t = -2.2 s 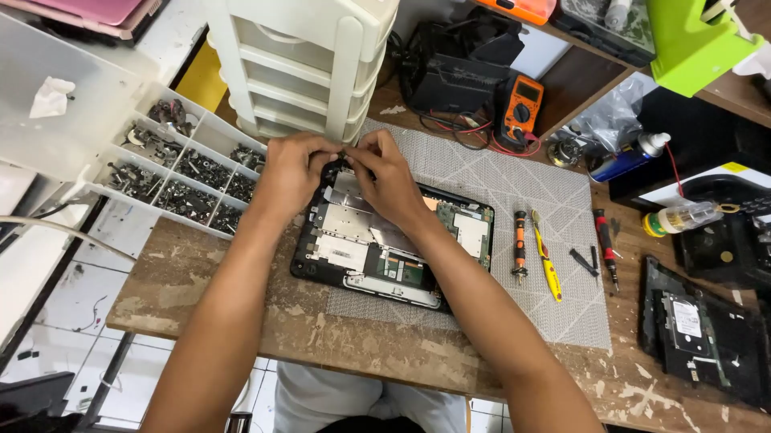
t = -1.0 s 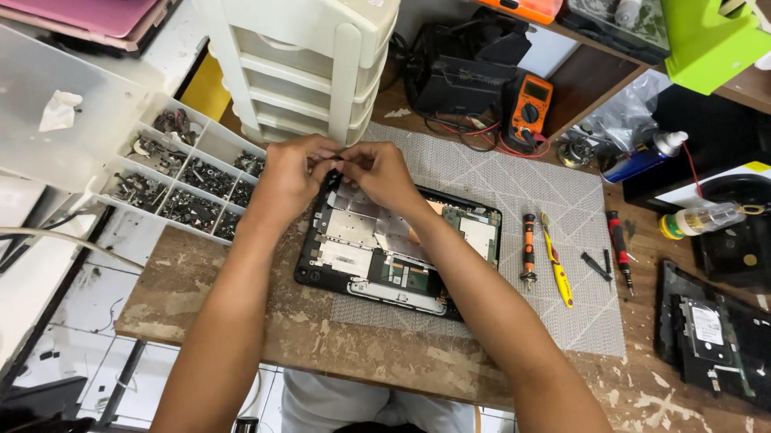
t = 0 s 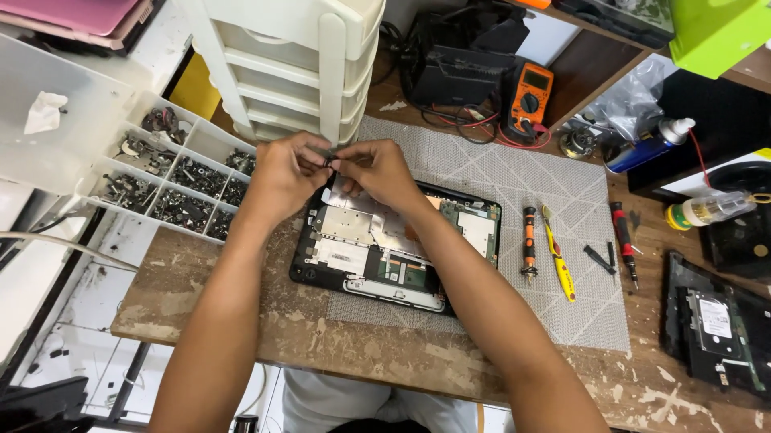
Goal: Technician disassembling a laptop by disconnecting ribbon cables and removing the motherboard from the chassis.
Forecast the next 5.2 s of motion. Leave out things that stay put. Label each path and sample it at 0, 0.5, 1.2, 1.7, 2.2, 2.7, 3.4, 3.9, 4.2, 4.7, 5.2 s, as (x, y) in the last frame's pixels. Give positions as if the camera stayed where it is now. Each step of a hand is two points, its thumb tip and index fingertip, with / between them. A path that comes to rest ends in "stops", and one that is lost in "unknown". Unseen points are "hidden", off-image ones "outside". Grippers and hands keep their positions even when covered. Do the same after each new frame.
left hand: (329, 175)/(330, 150) (327, 180)/(328, 150) (320, 172)/(328, 148) (321, 169)/(324, 145) (327, 179)/(325, 154) (328, 165)/(331, 162) (326, 163)/(323, 165) (329, 167)/(327, 162) (326, 166)/(327, 163) (332, 164)/(332, 163) (333, 172)/(338, 158)
right hand: (336, 168)/(334, 159) (333, 165)/(324, 160) (329, 169)/(327, 163) (332, 167)/(323, 164) (335, 157)/(331, 153) (335, 160)/(332, 155) (337, 161)/(326, 153) (342, 159)/(334, 155) (343, 159)/(335, 155) (403, 114)/(404, 109) outside

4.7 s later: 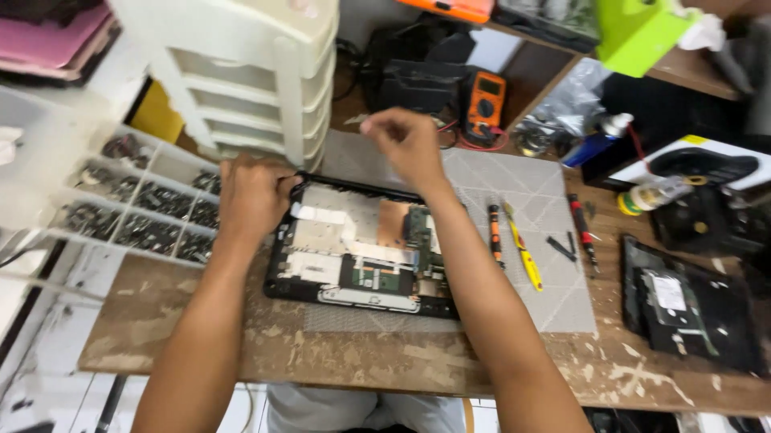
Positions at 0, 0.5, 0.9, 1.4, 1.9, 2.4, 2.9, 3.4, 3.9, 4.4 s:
small piece of white tape: hidden hidden outside outside (679, 15) (678, 15) (676, 17) (672, 15) (491, 111) (304, 166)
right hand: (364, 127)/(363, 122) outside (684, 2)/(667, 16) (691, 4)/(690, 9) (683, 24)/(681, 51) (674, 28)/(662, 57) (672, 28)/(660, 53) (662, 29)/(658, 49) (493, 113)/(493, 115) (321, 180)/(305, 172)

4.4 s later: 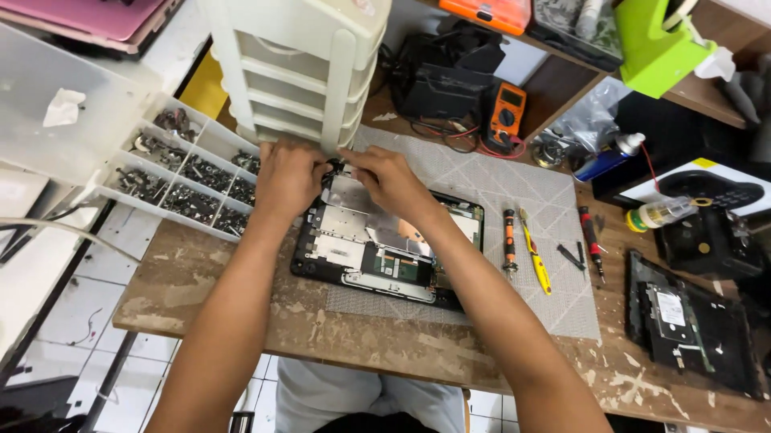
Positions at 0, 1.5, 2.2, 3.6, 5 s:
small piece of white tape: (341, 153) hidden hidden hidden (346, 176)
right hand: (356, 168)/(341, 158) (336, 171)/(331, 159) (339, 175)/(328, 159) (339, 175)/(324, 157) (347, 167)/(338, 165)

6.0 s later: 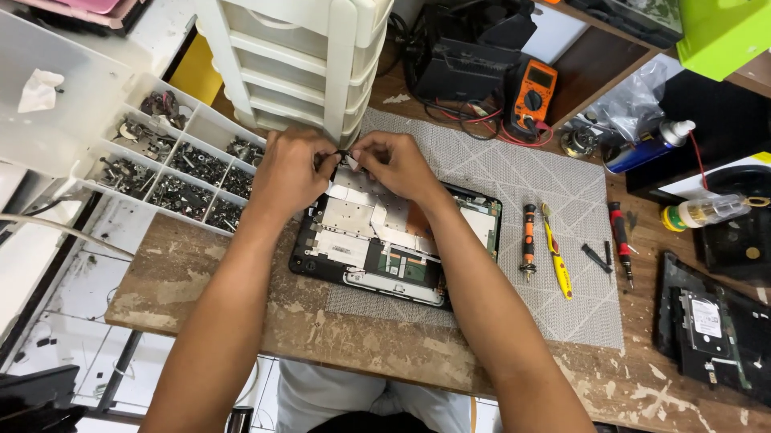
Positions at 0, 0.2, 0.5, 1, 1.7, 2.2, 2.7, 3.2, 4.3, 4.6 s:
left hand: (332, 160)/(334, 160) (335, 160)/(335, 160) (337, 158)/(337, 159) (340, 156)/(339, 154) (341, 156)/(343, 143) (338, 155)/(342, 152) (334, 153)/(337, 150) stops
right hand: (356, 159)/(349, 156) (356, 161)/(351, 156) (353, 158)/(346, 149) (354, 150)/(349, 145) (352, 152)/(347, 148) stops

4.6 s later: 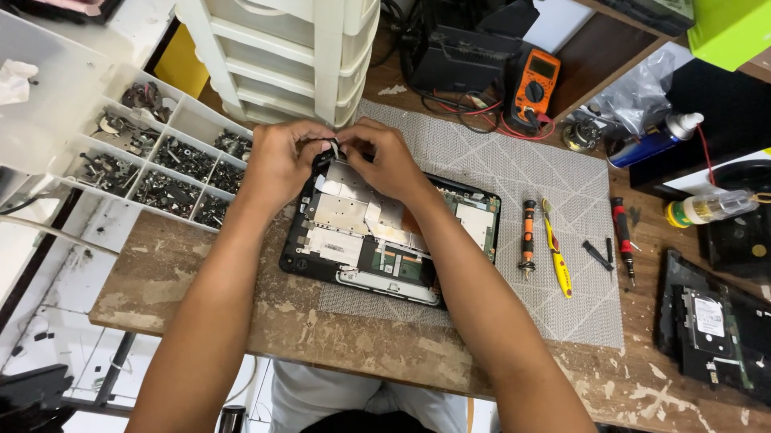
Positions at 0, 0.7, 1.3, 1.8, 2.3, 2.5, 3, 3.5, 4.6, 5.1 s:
left hand: (328, 146)/(330, 141) (333, 148)/(334, 138) (333, 149)/(336, 147) (334, 149)/(340, 149) (336, 153)/(343, 153) (338, 156)/(344, 154) (332, 155)/(334, 151) (334, 150)/(334, 145) (330, 156)/(335, 122) (333, 156)/(335, 126)
right hand: (346, 150)/(334, 140) (339, 151)/(334, 142) (333, 160)/(330, 145) (337, 151)/(334, 148) (341, 157)/(338, 159) (340, 160)/(339, 163) (338, 156)/(340, 147) (336, 157)/(332, 149) (338, 148)/(332, 150) (330, 171)/(340, 159)

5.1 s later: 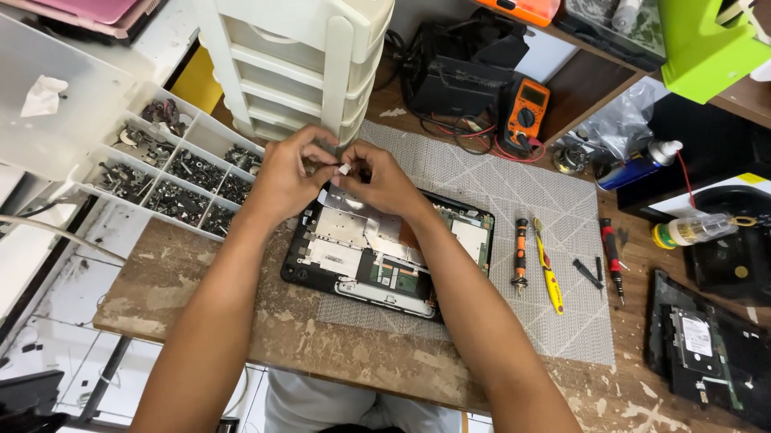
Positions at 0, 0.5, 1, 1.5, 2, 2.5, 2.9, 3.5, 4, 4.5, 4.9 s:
thin black laptop cable: (337, 165) (336, 159) (336, 160) (339, 161) (347, 185) (347, 185) hidden hidden hidden hidden hidden
left hand: (337, 172)/(340, 144) (339, 168)/(338, 151) (338, 169)/(340, 152) (337, 172)/(342, 153) (318, 160)/(335, 133) (318, 144)/(337, 148) (390, 207)/(405, 206) (442, 258)/(462, 221) (443, 259)/(464, 201) stops
right hand: (333, 185)/(343, 175) (339, 163)/(339, 159) (342, 160)/(339, 156) (354, 143)/(342, 152) (392, 123)/(362, 128) (456, 102)/(408, 107) (484, 186)/(487, 196) (491, 238)/(493, 226) (488, 235)/(490, 219) (496, 223)/(494, 209) (509, 216)/(504, 203)

